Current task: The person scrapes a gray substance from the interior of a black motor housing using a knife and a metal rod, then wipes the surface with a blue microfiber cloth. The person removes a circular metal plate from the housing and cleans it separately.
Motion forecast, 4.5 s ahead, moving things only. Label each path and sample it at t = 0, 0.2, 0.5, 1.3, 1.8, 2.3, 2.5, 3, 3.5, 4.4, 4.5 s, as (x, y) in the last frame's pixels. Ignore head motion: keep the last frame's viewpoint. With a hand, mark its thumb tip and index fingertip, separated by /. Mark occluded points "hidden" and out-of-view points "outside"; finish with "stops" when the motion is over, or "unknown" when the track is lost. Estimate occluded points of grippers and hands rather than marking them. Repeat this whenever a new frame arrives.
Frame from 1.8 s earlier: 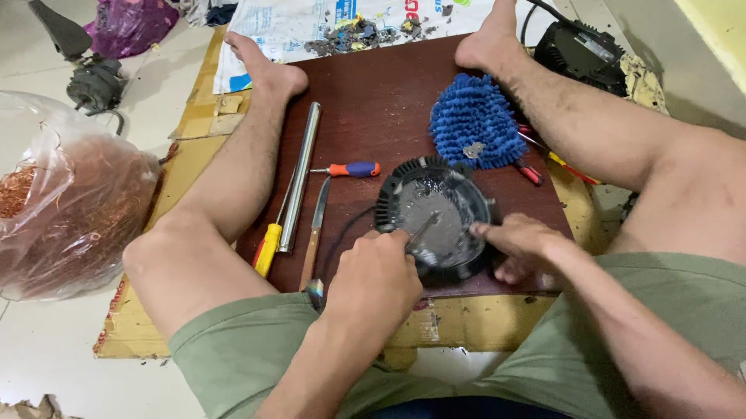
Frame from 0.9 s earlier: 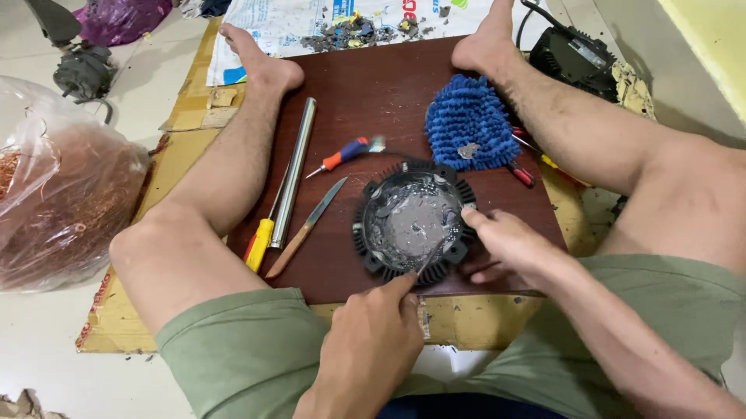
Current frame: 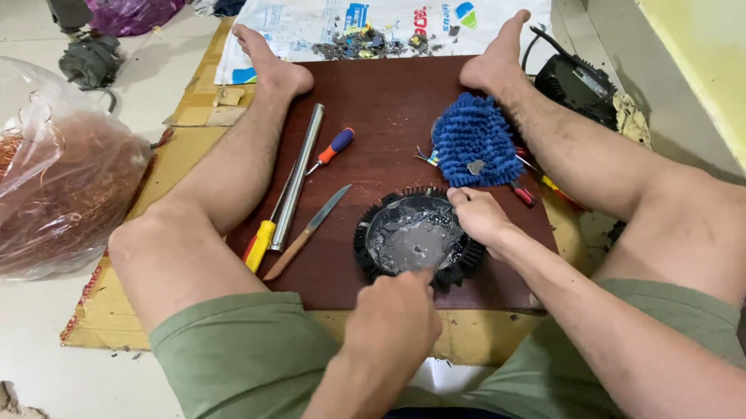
black finned motor housing: (417, 239) (415, 240) (414, 243) (409, 243) (408, 245) (408, 244) (408, 244) (410, 244) (461, 213) (445, 244) (442, 247)
thin screwdriver with dark blue handle: (436, 268) (429, 276) (424, 284) (391, 288) (388, 290) (387, 292) (387, 294) (386, 290) (388, 249) stops
flake of gray compound: hidden hidden hidden hidden hidden (422, 214) (420, 160) (495, 162) stops
left hand: (423, 295)/(427, 298) (409, 315)/(420, 306) (413, 314)/(424, 295) (380, 288)/(397, 281) (377, 293)/(393, 284) (376, 298)/(393, 287) (379, 298)/(395, 288) (372, 296)/(389, 285) (378, 267)/(386, 251) (381, 260)/(389, 260) (378, 264)/(387, 267)
right hand: (451, 188)/(449, 196) (454, 192)/(449, 203) (450, 199)/(447, 197) (441, 242)/(438, 240) (432, 231)/(445, 235) (419, 203)/(428, 211) (423, 156)/(423, 165) (431, 184)/(439, 188) (510, 197)/(523, 207) (478, 216)/(479, 196) (475, 217)/(477, 197)

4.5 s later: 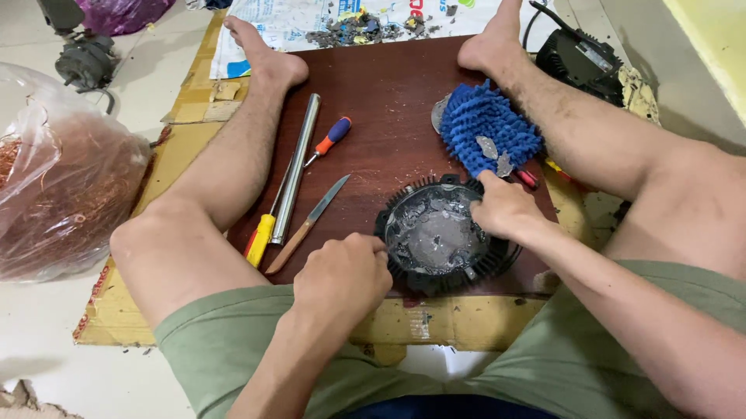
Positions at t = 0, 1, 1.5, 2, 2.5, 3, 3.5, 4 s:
thin screwdriver with dark blue handle: (386, 242) (398, 237) (410, 235) (407, 242) (410, 234) (403, 238) (393, 235) (397, 231)
left hand: (373, 254)/(383, 256) (374, 257)/(383, 257) (382, 251)/(388, 251) (395, 256)/(401, 259) (400, 241)/(410, 240) (390, 254)/(398, 248) (373, 246)/(384, 248) (378, 243)/(374, 244)

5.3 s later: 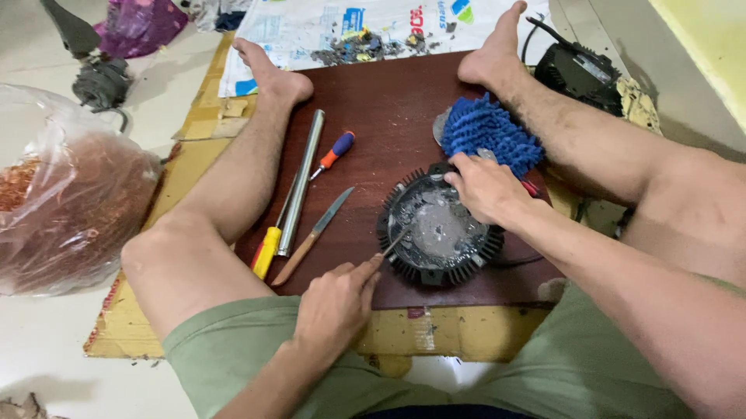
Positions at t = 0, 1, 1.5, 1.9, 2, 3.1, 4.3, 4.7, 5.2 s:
black finned motor housing: (441, 227) (437, 227) (460, 201) (460, 206) (459, 207) (444, 192) (453, 203) stops
circular spoked metal plate: hidden hidden hidden hidden hidden (452, 190) (450, 182) (465, 158) (517, 82)
thin screwdriver with dark blue handle: (387, 250) (373, 270) (402, 267) (410, 263) (413, 261) (421, 247) (417, 255) (414, 255) (414, 242)
left hand: (376, 279)/(381, 259) (358, 281)/(367, 278) (388, 276)/(399, 271) (394, 266)/(407, 275) (394, 261)/(408, 272) (409, 276)/(416, 264) (399, 268)/(413, 269) (399, 268)/(410, 265) (402, 256)/(410, 249)
right hand: (450, 175)/(454, 170) (452, 176)/(449, 161) (479, 157)/(481, 128) (476, 161)/(476, 133) (475, 162)/(475, 134) (434, 207)/(449, 192) (481, 160)/(483, 171) (501, 132)/(494, 149) (550, 46)/(537, 65)

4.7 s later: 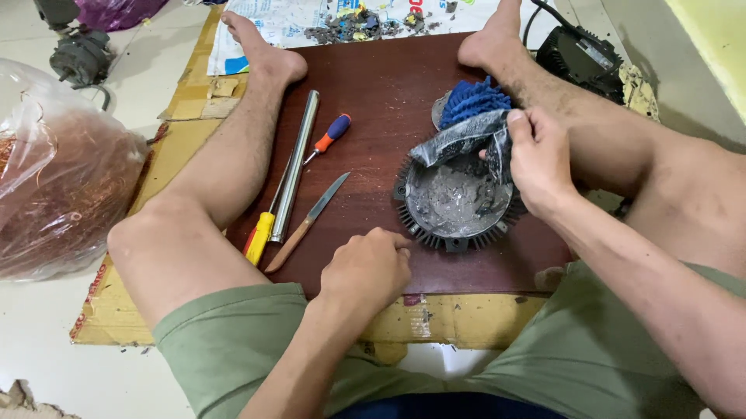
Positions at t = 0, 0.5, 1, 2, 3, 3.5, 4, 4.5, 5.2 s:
black finned motor housing: (457, 196) (457, 196) (457, 196) (457, 196) (418, 157) (434, 141) stops
circular spoked metal plate: (466, 142) (527, 58) (547, 60) (462, 66) (407, 99) (429, 200) (451, 285) (484, 246) (484, 246)
blue microfiber cloth: (476, 102) (476, 102) (476, 102) (476, 102) (476, 102) (476, 102) (476, 102) (476, 102) (508, 193)
thin screwdriver with dark blue handle: (413, 241) (414, 227) (414, 232) (408, 235) (359, 239) (359, 248) stops
knife with wooden handle: (308, 222) (308, 222) (308, 222) (308, 222) (308, 222) (317, 219) (400, 219) (313, 289) (331, 241)
left hand: (397, 254)/(408, 251) (401, 242)/(409, 235) (399, 251)/(408, 239) (397, 254)/(403, 240) (361, 269)/(355, 254) (322, 239)/(308, 233) (398, 229)/(393, 226) (373, 244)/(365, 241) (460, 277)/(443, 195)
right hand: (505, 115)/(497, 133) (560, 24)/(545, 45) (571, 54)/(567, 56) (508, 97)/(503, 87) (438, 126)/(443, 121) (474, 178)/(467, 178) (444, 231)/(465, 224) (513, 158)/(530, 162) (502, 210)/(498, 203)

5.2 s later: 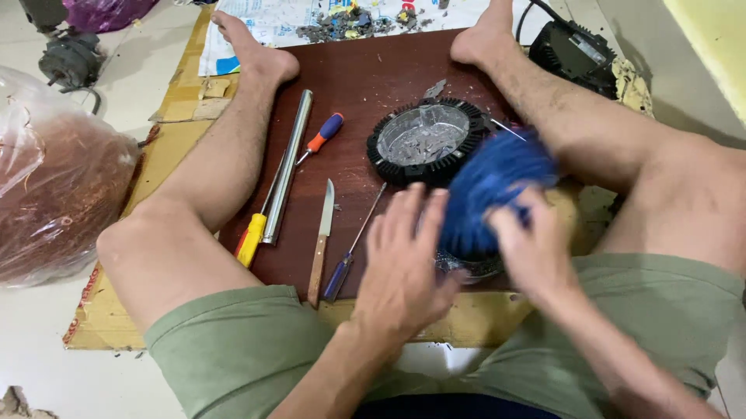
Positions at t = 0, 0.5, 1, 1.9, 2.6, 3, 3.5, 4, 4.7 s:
circular spoked metal plate: (472, 258) (408, 240) (424, 261) (429, 264) (423, 247) (420, 246) (445, 253) (441, 268) (431, 258)
blue microfiber cloth: (495, 192) (431, 249) (451, 243) (382, 220) (322, 204) (451, 224) (423, 212) (403, 230) (412, 240)
left hand: (453, 275)/(434, 193) (455, 293)/(449, 241) (437, 260)/(458, 223) (372, 208)/(375, 208) (313, 189)/(285, 175) (432, 259)/(434, 230) (403, 231)/(403, 235) (411, 238)/(413, 242) (432, 262)/(431, 243)
right hand: (495, 207)/(490, 200) (471, 251)/(460, 216) (444, 226)/(438, 225) (452, 242)/(442, 231) (426, 305)/(414, 276) (464, 257)/(479, 240) (476, 250)/(482, 233) (471, 242)/(472, 233) (462, 244)/(457, 251)

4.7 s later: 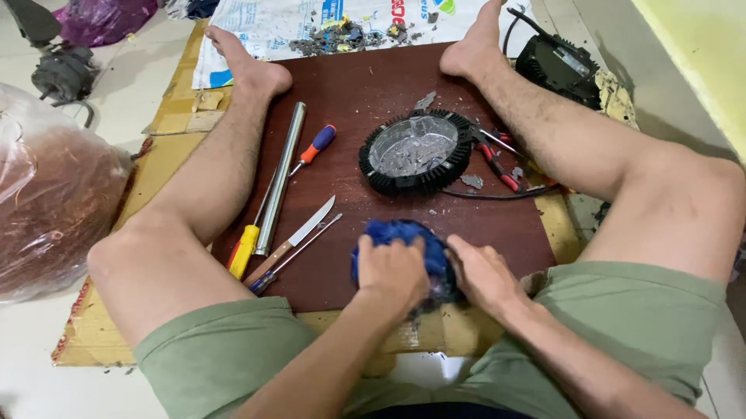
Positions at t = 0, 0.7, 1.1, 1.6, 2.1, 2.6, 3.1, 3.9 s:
circular spoked metal plate: (420, 268) (415, 269) (399, 270) (396, 256) (406, 265) (404, 259) stops
blue microfiber cloth: (402, 250) (383, 238) (399, 251) (397, 239) (398, 238) (401, 237) (403, 238) (394, 232)
left hand: (422, 272)/(421, 252) (406, 256)/(406, 249) (424, 288)/(428, 264) (434, 258)/(421, 247) (425, 273)/(433, 262) (429, 254)/(434, 251) (421, 256)/(429, 255) (420, 237)/(412, 238)
right hand: (452, 252)/(447, 260) (435, 272)/(437, 277) (429, 240)/(439, 251) (436, 259)/(445, 275) (436, 233)/(441, 238) (444, 255)/(458, 272) (449, 246)/(463, 252) (437, 292)/(451, 301)

